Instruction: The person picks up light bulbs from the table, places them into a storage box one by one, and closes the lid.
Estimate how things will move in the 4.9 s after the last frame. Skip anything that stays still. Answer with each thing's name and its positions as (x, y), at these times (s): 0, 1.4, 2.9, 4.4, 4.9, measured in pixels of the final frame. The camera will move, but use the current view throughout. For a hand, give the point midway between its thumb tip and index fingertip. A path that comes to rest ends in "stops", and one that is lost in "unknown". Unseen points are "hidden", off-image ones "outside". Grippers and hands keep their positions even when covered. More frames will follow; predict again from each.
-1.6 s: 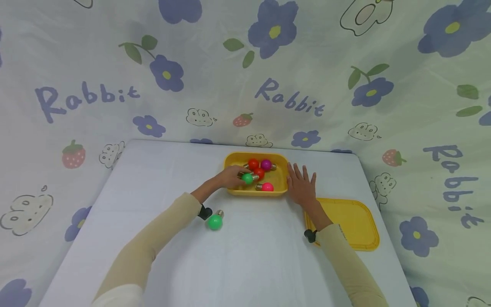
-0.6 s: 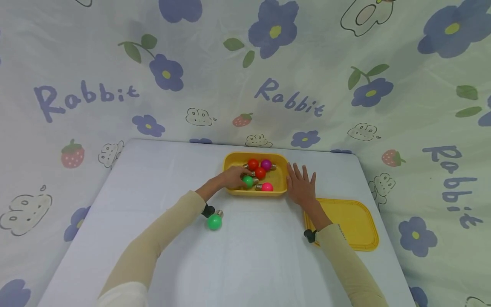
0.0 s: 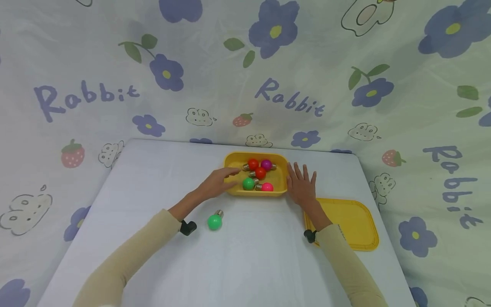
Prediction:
green light bulb: (215, 222) (215, 222) (226, 178) (245, 173) (247, 176)
left hand: (230, 178) (203, 224) (215, 180) (237, 173) (239, 175)

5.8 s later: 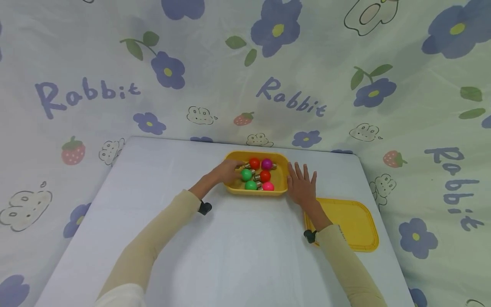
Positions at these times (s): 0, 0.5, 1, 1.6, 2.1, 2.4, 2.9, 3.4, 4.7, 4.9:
left hand: (236, 170) (232, 168) (227, 172) (244, 188) (269, 216) (279, 223) (287, 224) (294, 225) (300, 223) (296, 221)
right hand: (281, 171) (281, 171) (281, 171) (287, 174) (308, 198) (325, 210) (358, 220) (372, 227) (363, 230) unknown

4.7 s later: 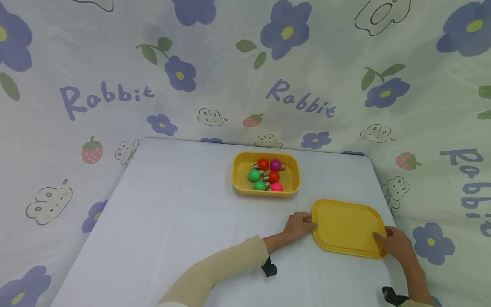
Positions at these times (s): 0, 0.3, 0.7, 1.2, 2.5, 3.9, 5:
yellow box lid: (350, 228) (347, 229) (342, 227) (336, 223) (312, 188) (283, 176) (276, 178)
left hand: (309, 224) (305, 222) (299, 219) (293, 215) (263, 183) (235, 175) (233, 179)

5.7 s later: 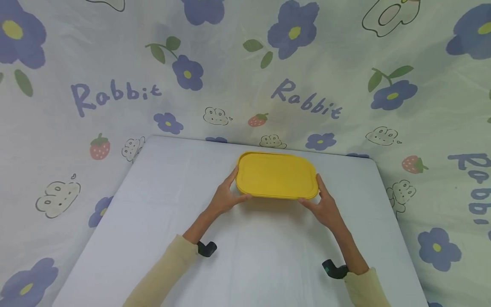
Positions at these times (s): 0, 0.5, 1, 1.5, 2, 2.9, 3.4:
right hand: (302, 187) (297, 184) (293, 184) (291, 184) unknown

